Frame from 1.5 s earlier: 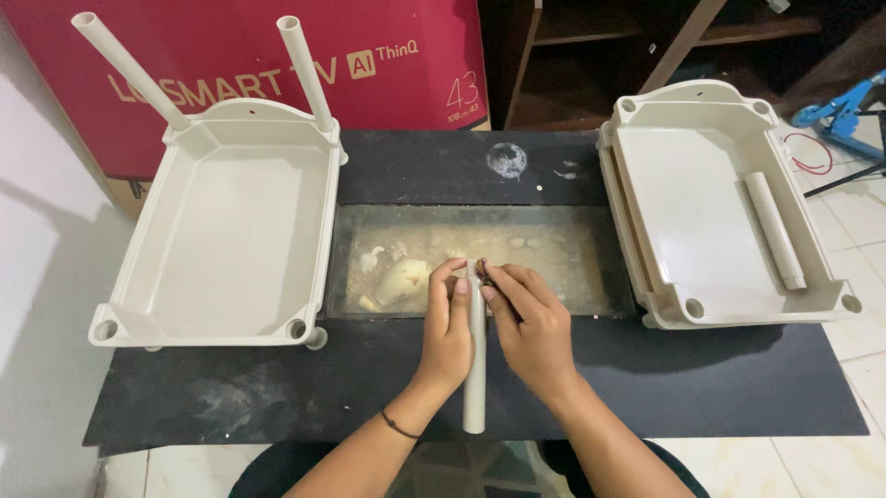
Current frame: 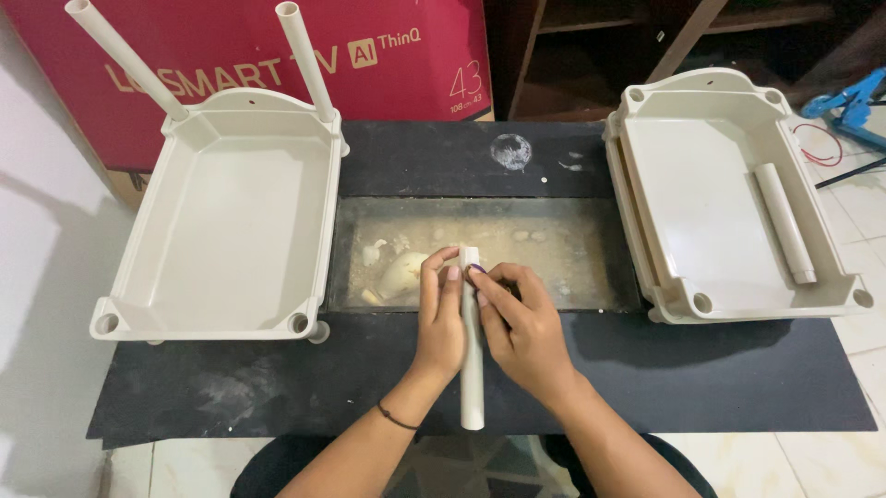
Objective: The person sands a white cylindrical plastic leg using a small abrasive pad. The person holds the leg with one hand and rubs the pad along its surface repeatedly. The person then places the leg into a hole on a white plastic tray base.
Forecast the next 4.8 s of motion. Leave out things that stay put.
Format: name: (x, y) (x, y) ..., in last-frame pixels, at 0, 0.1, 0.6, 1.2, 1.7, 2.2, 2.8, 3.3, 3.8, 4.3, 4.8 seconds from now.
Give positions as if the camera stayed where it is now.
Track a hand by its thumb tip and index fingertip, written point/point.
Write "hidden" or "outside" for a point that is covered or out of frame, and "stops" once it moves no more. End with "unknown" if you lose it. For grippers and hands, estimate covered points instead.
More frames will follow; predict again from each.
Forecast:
white cylindrical plastic leg: (472, 338) (472, 337) (461, 324) (469, 330) (464, 328) (470, 333) (469, 332) (465, 323) (460, 313) (460, 307) (463, 297)
small brown and purple abrasive pad: (478, 275) (479, 271) (467, 279) (484, 277) (469, 289) (484, 280) (477, 283) (483, 281) (464, 294) (478, 285) (466, 296)
left hand: (452, 273)/(462, 253) (452, 273)/(462, 253) (447, 280)/(454, 239) (453, 283)/(461, 245) (447, 284)/(456, 243) (453, 287)/(461, 244) (456, 289)/(466, 247) (453, 277)/(461, 242) (447, 275)/(457, 239) stops
right hand: (483, 295)/(475, 270) (484, 290)/(479, 264) (468, 301)/(474, 269) (479, 289)/(481, 262) (470, 300)/(472, 276) (482, 294)/(479, 267) (481, 295)/(478, 271) (477, 293)/(477, 267) (467, 306)/(465, 279) (470, 299)/(470, 273) (462, 309)/(462, 283)

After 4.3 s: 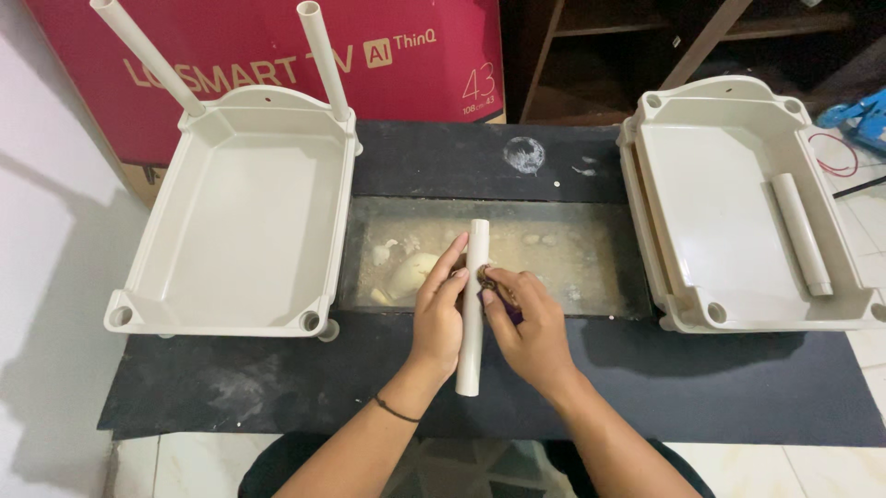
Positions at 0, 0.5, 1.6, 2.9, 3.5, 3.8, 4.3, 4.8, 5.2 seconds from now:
white cylindrical plastic leg: (473, 307) (477, 298) (474, 304) (461, 290) (462, 288) (457, 284) (449, 282) (445, 280) (439, 277)
small brown and purple abrasive pad: (493, 286) (480, 296) (481, 301) (476, 305) (480, 300) (467, 296) (461, 292) (462, 314) (460, 320)
left hand: (461, 275)/(468, 237) (467, 268)/(468, 237) (459, 269)/(475, 255) (443, 268)/(464, 247) (442, 266)/(462, 248) (436, 263)/(455, 244) (427, 263)/(445, 244) (427, 261)/(446, 243) (420, 258)/(437, 241)
right hand: (485, 299)/(486, 274) (476, 309)/(477, 284) (482, 312)/(476, 284) (468, 322)/(474, 299) (473, 313)/(482, 294) (475, 308)/(475, 286) (463, 315)/(463, 289) (458, 326)/(460, 305) (457, 331)/(461, 316)

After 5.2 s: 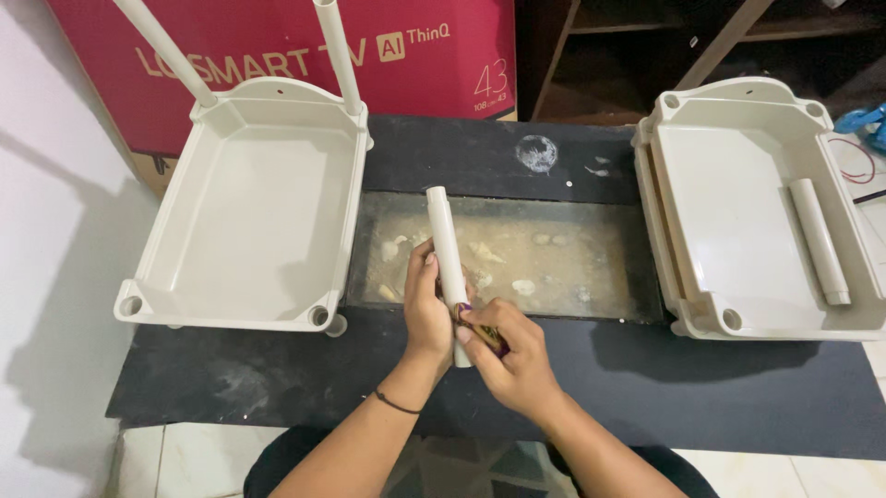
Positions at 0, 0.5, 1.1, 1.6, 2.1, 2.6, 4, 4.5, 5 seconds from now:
white cylindrical plastic leg: (450, 277) (439, 265) (435, 263) (437, 256) (451, 265) (476, 290) (510, 340) (507, 344) (502, 344)
small brown and purple abrasive pad: (471, 320) (465, 327) (462, 336) (467, 333) (464, 340) (519, 293) (537, 262) (530, 268) (521, 267)
left hand: (431, 257)/(448, 240) (415, 244)/(439, 235) (413, 239)/(434, 242) (405, 232)/(438, 248) (431, 232)/(434, 207) (466, 258)/(473, 227) (503, 308)/(512, 255) (502, 305)/(512, 255) (492, 299)/(496, 252)
right hand: (467, 331)/(471, 316) (459, 337)/(462, 321) (455, 349)/(455, 332) (459, 345)/(459, 331) (455, 348)/(457, 331) (508, 299)/(514, 281) (540, 278)/(540, 255) (534, 282)/(532, 260) (517, 289)/(525, 258)

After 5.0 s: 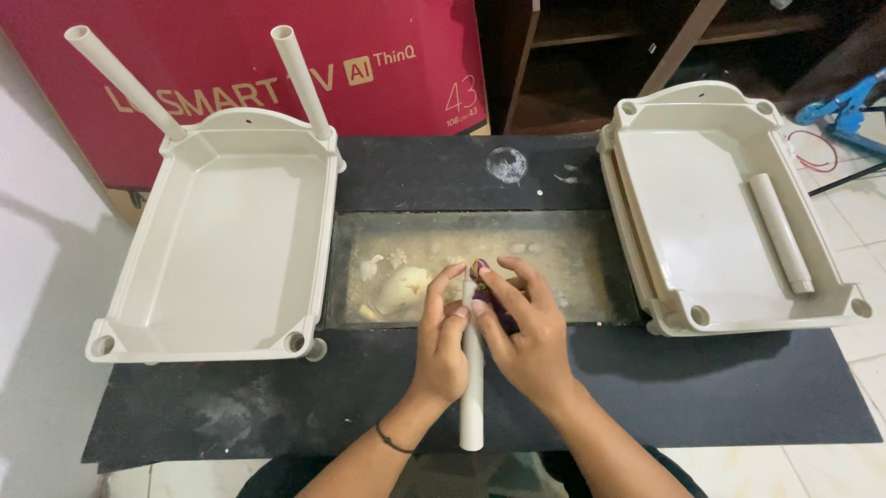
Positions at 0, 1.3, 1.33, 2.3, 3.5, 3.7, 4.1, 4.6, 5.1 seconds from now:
white cylindrical plastic leg: (472, 357) (472, 352) (473, 352) (473, 344) (472, 348) (472, 349) (470, 346) (463, 341) (459, 339)
small brown and purple abrasive pad: (483, 279) (490, 288) (495, 283) (496, 283) (483, 278) (481, 278) (484, 273) (469, 289) (463, 293)
left hand: (459, 313)/(461, 266) (464, 306)/(470, 263) (464, 306)/(471, 263) (466, 307)/(472, 265) (462, 304)/(469, 262) (464, 304)/(469, 262) (459, 303)/(463, 260) (447, 295)/(454, 254) (442, 296)/(452, 254)
right hand: (481, 302)/(486, 270) (491, 296)/(491, 270) (491, 295)/(491, 270) (493, 292)/(491, 271) (489, 290)/(485, 269) (489, 290)/(485, 268) (487, 290)/(483, 268) (477, 304)/(471, 282) (470, 309)/(464, 286)

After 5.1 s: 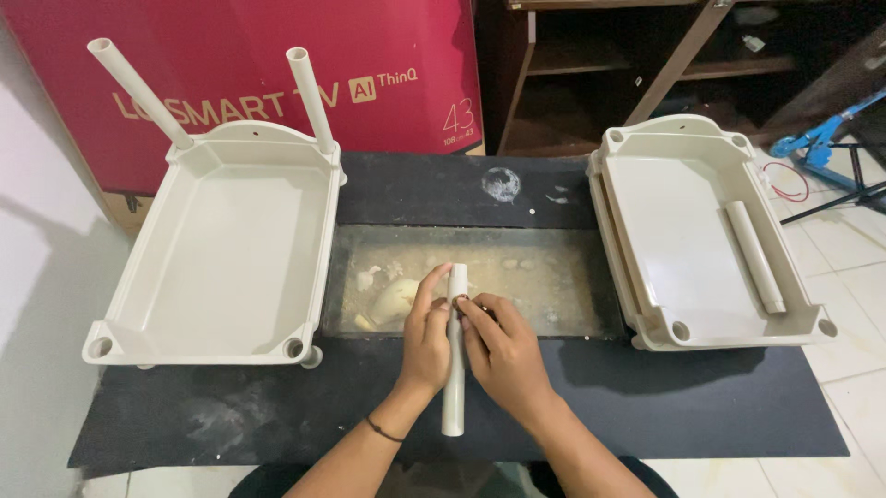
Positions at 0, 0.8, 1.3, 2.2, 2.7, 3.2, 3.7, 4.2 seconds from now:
white cylindrical plastic leg: (455, 349) (459, 349) (452, 338) (457, 339) (451, 338) (444, 334) stops
small brown and purple abrasive pad: (461, 304) (468, 294) (464, 312) (466, 306) (460, 322) (452, 323) (444, 329) (462, 340)
left hand: (440, 307)/(450, 267) (444, 307)/(454, 265) (437, 298)/(445, 259) (438, 304)/(440, 263) (435, 301)/(438, 261) (423, 297)/(427, 257) (420, 285)/(425, 247) (424, 290)/(426, 250)
right hand: (467, 320)/(463, 298) (473, 313)/(467, 292) (463, 326)/(461, 306) (465, 320)/(464, 303) (461, 328)/(459, 313) (453, 335)/(448, 317) (443, 341)/(439, 322) (448, 338)/(448, 321)

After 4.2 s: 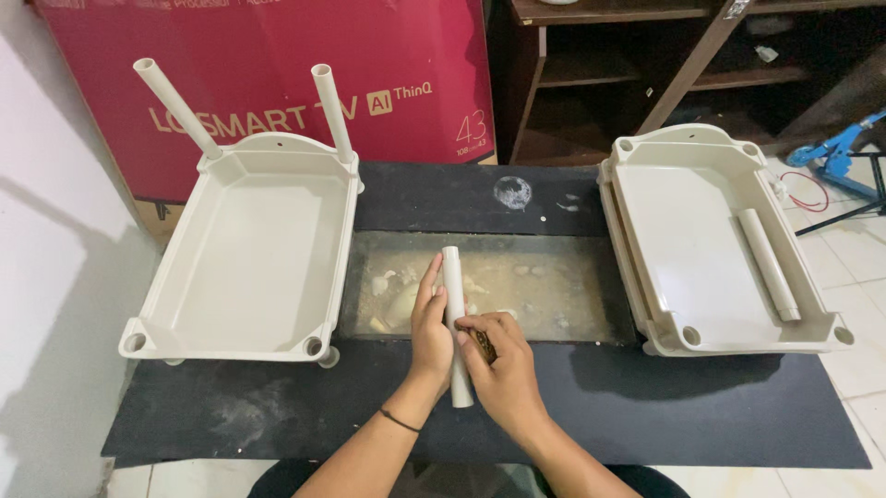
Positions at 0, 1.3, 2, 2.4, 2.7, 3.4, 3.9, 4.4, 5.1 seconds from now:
white cylindrical plastic leg: (455, 326) (425, 304) (423, 304) (426, 309) (423, 306) (446, 322) (483, 359) (482, 364) (473, 362)
small brown and purple abrasive pad: (475, 338) (433, 367) (434, 369) (450, 365) (444, 374) (458, 367) (495, 303) (497, 302) (483, 303)
left hand: (439, 290)/(441, 252) (404, 272)/(403, 237) (403, 273)/(402, 237) (405, 278)/(403, 240) (403, 277)/(400, 239) (428, 289)/(432, 251) (473, 317)/(483, 283) (487, 318)/(486, 285) (468, 309)/(483, 287)
right hand: (462, 336)/(461, 319) (436, 383)/(428, 359) (439, 387)/(430, 368) (438, 373)/(440, 352) (435, 381)/(437, 360) (449, 369)/(447, 348) (496, 308)/(498, 287) (499, 309)/(499, 291) (492, 310)/(490, 290)

